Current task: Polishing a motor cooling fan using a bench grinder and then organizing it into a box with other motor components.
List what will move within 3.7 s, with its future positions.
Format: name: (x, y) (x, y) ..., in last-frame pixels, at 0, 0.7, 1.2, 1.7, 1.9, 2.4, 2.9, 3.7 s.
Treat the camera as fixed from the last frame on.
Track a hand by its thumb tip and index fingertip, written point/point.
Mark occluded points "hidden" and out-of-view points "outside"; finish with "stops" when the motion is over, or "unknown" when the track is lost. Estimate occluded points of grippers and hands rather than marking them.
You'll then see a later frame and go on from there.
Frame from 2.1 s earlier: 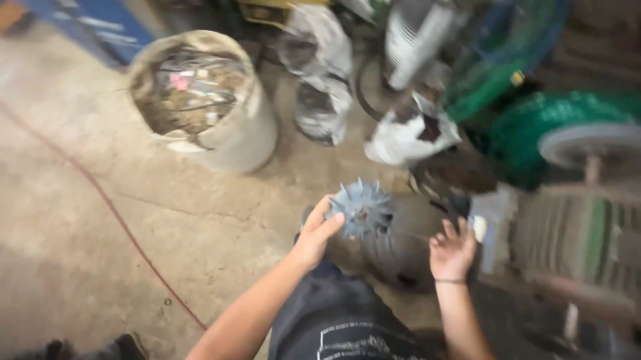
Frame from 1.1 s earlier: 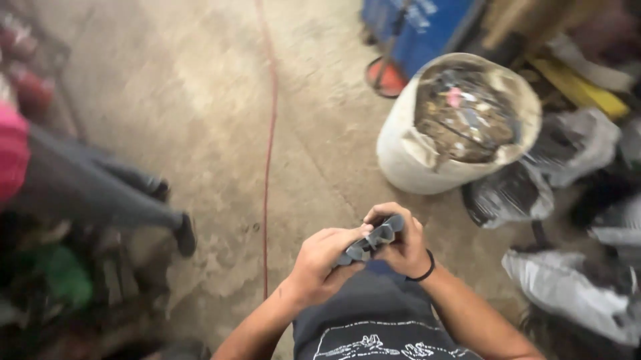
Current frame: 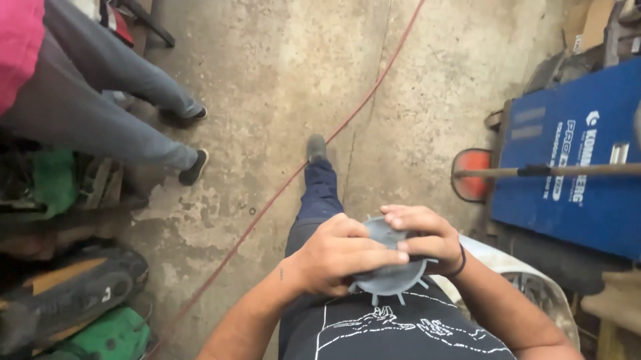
grey plastic motor cooling fan: (389, 260) outside outside outside outside outside outside outside
left hand: (377, 270)/(399, 260) outside outside outside outside outside outside outside
right hand: (401, 260)/(400, 248) outside outside outside outside outside outside outside

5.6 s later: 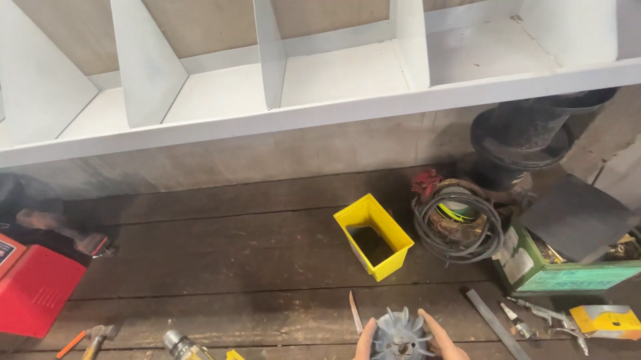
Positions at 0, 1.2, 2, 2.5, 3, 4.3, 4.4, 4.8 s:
grey plastic motor cooling fan: (402, 340) outside outside outside outside outside stops
right hand: (407, 359)/(419, 311) outside/(447, 341) outside/(447, 340) outside/(450, 348) outside/(444, 353) outside outside outside

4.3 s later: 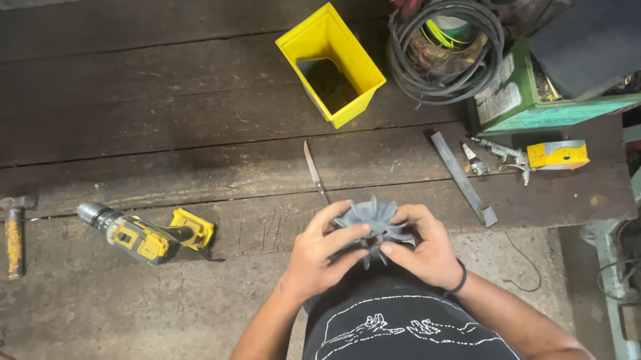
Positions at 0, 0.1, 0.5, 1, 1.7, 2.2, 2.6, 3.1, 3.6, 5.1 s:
grey plastic motor cooling fan: (373, 232) (371, 232) (370, 234) (370, 234) (370, 240) (363, 241) (351, 237) (369, 253) (376, 265) (343, 215)
left hand: (361, 246)/(363, 226) (358, 248)/(361, 222) (359, 243)/(355, 210) (362, 241)/(356, 212) (349, 232)/(352, 225) (345, 236)/(342, 218) (338, 239)/(325, 206) (352, 270)/(336, 264) (347, 284)/(338, 286) (340, 225)/(334, 209)
right hand: (383, 248)/(393, 221) (385, 249)/(396, 225) (384, 242)/(395, 219) (386, 226)/(387, 216) (398, 219)/(373, 213) (392, 223)/(369, 211) (391, 238)/(373, 214) (379, 267)/(390, 249) (384, 280)/(398, 249) (347, 233)/(350, 211)

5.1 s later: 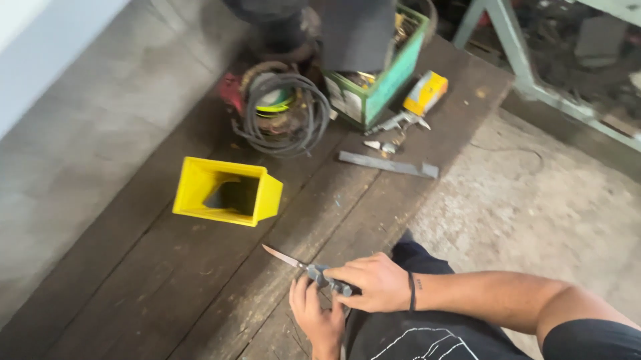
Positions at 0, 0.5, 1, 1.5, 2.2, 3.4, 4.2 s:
grey plastic motor cooling fan: (329, 281) (400, 282) outside outside outside hidden outside
left hand: (336, 289)/(322, 280) (396, 286)/(388, 276) (640, 297)/outside outside outside unknown
right hand: (340, 294)/(329, 275) (410, 303)/(403, 272) outside outside outside unknown

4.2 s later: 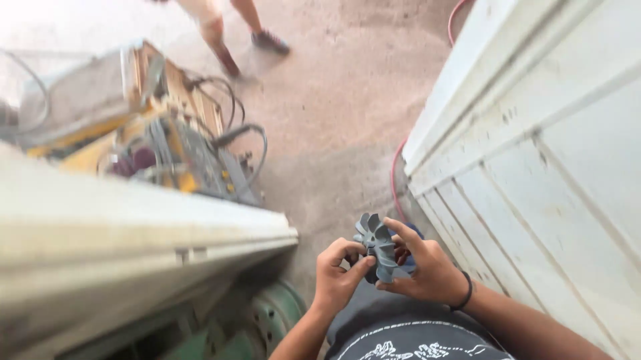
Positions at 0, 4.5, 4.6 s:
grey plastic motor cooling fan: (377, 247) outside outside
right hand: (378, 286)/(386, 220) outside outside

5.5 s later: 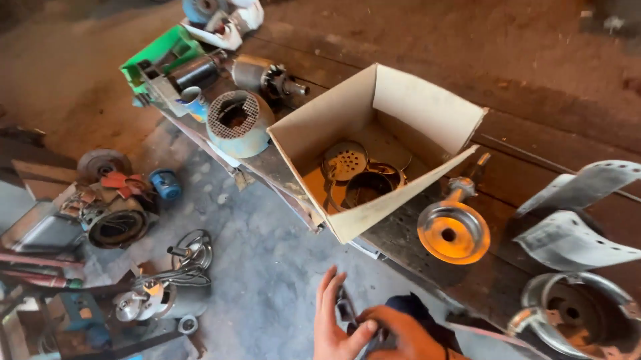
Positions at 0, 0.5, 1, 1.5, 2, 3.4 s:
grey plastic motor cooling fan: (356, 322) (393, 163) (391, 120) stops
dark round metal cup: (368, 190) (368, 190) (368, 190) (365, 192) (363, 190) (381, 152)
left hand: (373, 324)/(346, 275) (310, 186)/(314, 147) (318, 159)/(322, 154) (336, 200)/(357, 193) (335, 184)/(336, 186) (354, 171)/(365, 166)
right hand: (371, 344)/(361, 323) (413, 159)/(414, 164) (403, 162)/(405, 160) (375, 198)/(375, 192) (379, 191)/(377, 189) (379, 194)/(377, 192)

